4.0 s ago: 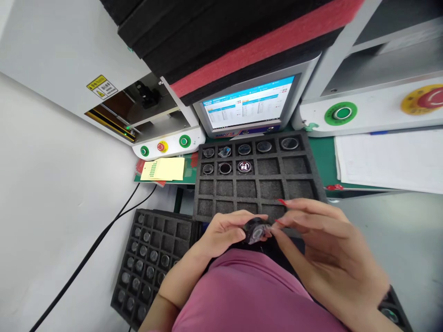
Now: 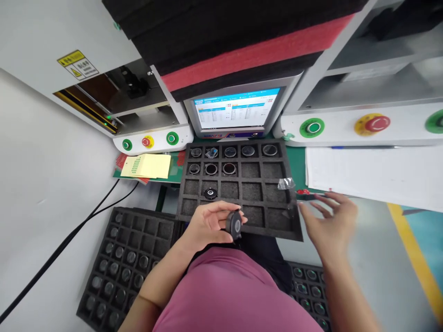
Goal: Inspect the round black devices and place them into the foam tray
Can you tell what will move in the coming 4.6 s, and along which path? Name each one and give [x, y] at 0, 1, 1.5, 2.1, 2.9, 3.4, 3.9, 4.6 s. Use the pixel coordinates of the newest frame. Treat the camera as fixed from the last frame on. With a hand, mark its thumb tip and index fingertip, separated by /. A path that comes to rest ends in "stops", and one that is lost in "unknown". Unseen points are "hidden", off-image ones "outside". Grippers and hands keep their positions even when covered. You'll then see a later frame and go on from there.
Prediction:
round black smartwatch: [235, 225] [248, 244] [246, 246] [239, 232] [247, 244] [247, 243] [247, 248] [242, 224]
left hand: [234, 245]/[237, 209] [228, 254]/[242, 232] [232, 278]/[257, 236] [245, 275]/[246, 214] [258, 281]/[257, 221] [257, 276]/[256, 220] [255, 278]/[256, 226] [254, 222]/[255, 223]
right hand: [295, 201]/[325, 197] [255, 240]/[273, 206] [254, 245]/[268, 202] [277, 222]/[307, 204] [262, 248]/[271, 218] [258, 246]/[265, 222] [256, 249]/[257, 218] [256, 232]/[294, 215]

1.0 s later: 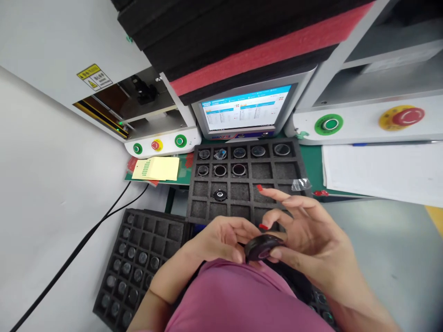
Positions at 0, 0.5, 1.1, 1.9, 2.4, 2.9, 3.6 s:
round black smartwatch: [262, 247] [261, 249] [252, 234] [261, 247] [262, 246] [262, 251] [255, 226]
left hand: [241, 256]/[255, 235] [247, 282]/[271, 239] [260, 279]/[259, 216] [275, 286]/[272, 224] [273, 280]/[270, 222] [271, 282]/[270, 228] [268, 224]/[269, 225]
right hand: [270, 243]/[289, 207] [269, 248]/[283, 203] [293, 225]/[327, 206] [278, 251]/[287, 220] [274, 249]/[280, 225] [271, 253]/[271, 220] [270, 234]/[312, 217]

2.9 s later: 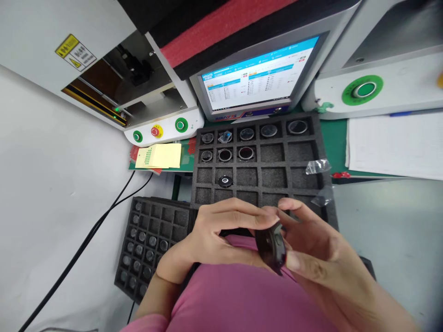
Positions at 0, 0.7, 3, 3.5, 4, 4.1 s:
round black smartwatch: hidden [268, 224] hidden hidden [259, 302] [255, 304]
left hand: [281, 279]/[282, 222] [279, 215]/[280, 215] unknown
right hand: [282, 250]/[283, 211] [281, 226]/[338, 207] unknown

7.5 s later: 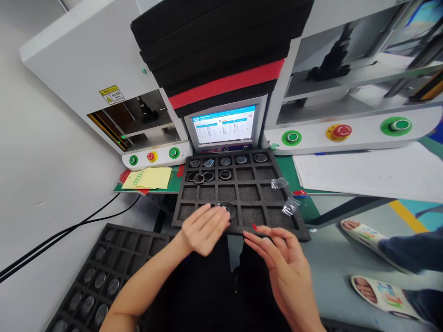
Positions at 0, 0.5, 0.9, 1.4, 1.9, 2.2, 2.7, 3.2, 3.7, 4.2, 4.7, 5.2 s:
round black smartwatch: [226, 211] [251, 243] [243, 265] [252, 251] [247, 259] [252, 264] [252, 268] [245, 254] [244, 255] [246, 263] [247, 273] [242, 274]
left hand: [223, 224]/[232, 218] [227, 243]/[235, 226] [238, 259]/[262, 272] [263, 276]/[253, 230] [260, 288]/[250, 236] [260, 293]/[256, 244] [256, 292]/[261, 249] [250, 278]/[256, 236] [250, 252]/[257, 262] [255, 262]/[269, 265] [254, 277]/[269, 275] [250, 277]/[261, 280]
right hand: [265, 237]/[272, 233] [258, 241]/[278, 223] [251, 264]/[244, 222] [256, 245]/[247, 229] [261, 252]/[275, 244] [258, 263]/[269, 247] [254, 265]/[266, 247] [264, 254]/[272, 246] [250, 260]/[268, 255] [251, 252]/[257, 248] [251, 260]/[257, 257] [246, 263]/[248, 262]

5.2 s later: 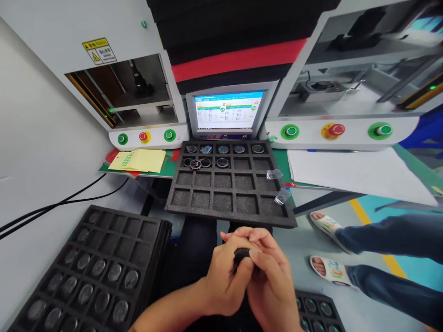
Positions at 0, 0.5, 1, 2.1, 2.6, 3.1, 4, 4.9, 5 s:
round black smartwatch: [244, 255] [243, 249] [248, 259] [248, 265] [266, 270] [241, 163] [230, 154] stops
round black smartwatch: [196, 164] [196, 164] [196, 164] [196, 164] [196, 164] [196, 163] [208, 154] stops
round black smartwatch: hidden hidden hidden [148, 103] [148, 103] [148, 103] hidden [154, 110] [176, 144]
round black smartwatch: [320, 87] [320, 87] [320, 87] [320, 87] [320, 87] [320, 87] hidden [327, 66] [300, 109]
left hand: [251, 258]/[260, 260] [250, 249]/[257, 254] [247, 240]/[257, 253] [246, 245]/[258, 270] [249, 249]/[277, 276] [188, 168]/[201, 169] unknown
right hand: [249, 246]/[249, 244] [248, 237]/[248, 236] [241, 265]/[266, 249] [248, 288]/[270, 262] [265, 290]/[293, 276] [234, 164]/[238, 156] unknown

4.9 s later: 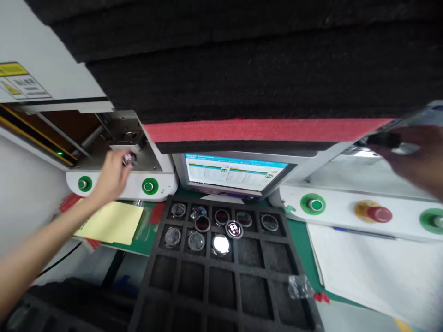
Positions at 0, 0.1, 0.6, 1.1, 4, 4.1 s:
round black smartwatch: [234, 229] [234, 229] [234, 229] [231, 234] [372, 171] [372, 171]
round black smartwatch: [202, 223] [202, 223] [200, 225] [172, 210] [91, 154] [91, 154]
round black smartwatch: [129, 159] [156, 214] [190, 283] stops
round black smartwatch: [381, 141] [342, 196] [241, 296] stops
left hand: [132, 167]/[131, 156] [152, 219]/[160, 208] [198, 252]/[198, 231] [171, 218]/[170, 200] [157, 270]/[166, 263] [141, 276]/[151, 267]
right hand: [358, 160]/[365, 161] [334, 205]/[337, 195] [240, 254]/[238, 234] [233, 243]/[227, 227] [220, 210]/[224, 203] unknown

